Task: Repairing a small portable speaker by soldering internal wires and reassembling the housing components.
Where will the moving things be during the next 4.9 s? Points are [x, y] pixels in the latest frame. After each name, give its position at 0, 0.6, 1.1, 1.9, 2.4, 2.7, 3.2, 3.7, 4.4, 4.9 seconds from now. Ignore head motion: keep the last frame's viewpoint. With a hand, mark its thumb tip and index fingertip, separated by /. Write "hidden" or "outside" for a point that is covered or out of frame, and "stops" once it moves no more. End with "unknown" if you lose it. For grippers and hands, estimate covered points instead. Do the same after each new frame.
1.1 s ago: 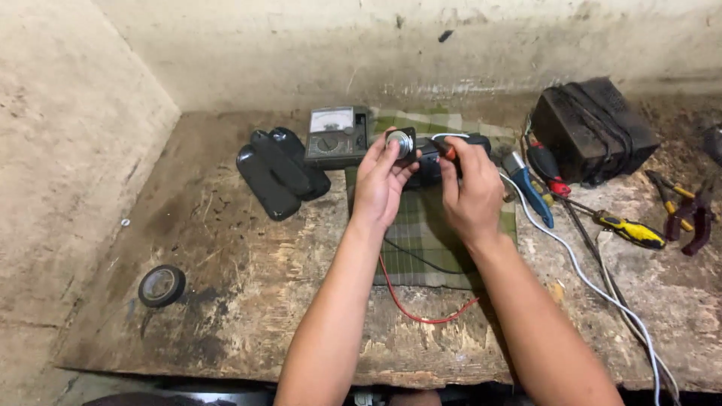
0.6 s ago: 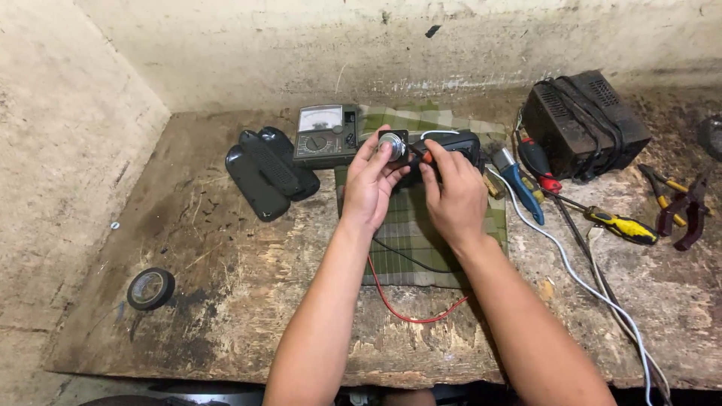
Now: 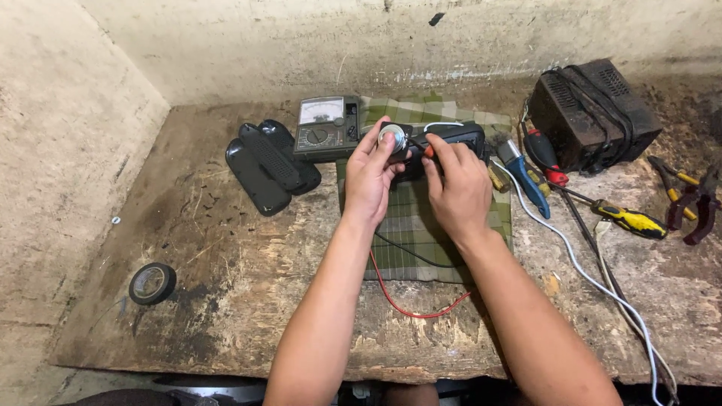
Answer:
right hand: [426, 159]/[429, 137] [425, 164]/[426, 142] [418, 169]/[417, 149] [419, 167]/[420, 146] [420, 168]/[421, 144] [420, 169]/[421, 144] [421, 167]/[419, 143] [431, 162]/[431, 137] [436, 158]/[439, 134] [427, 166]/[434, 143]

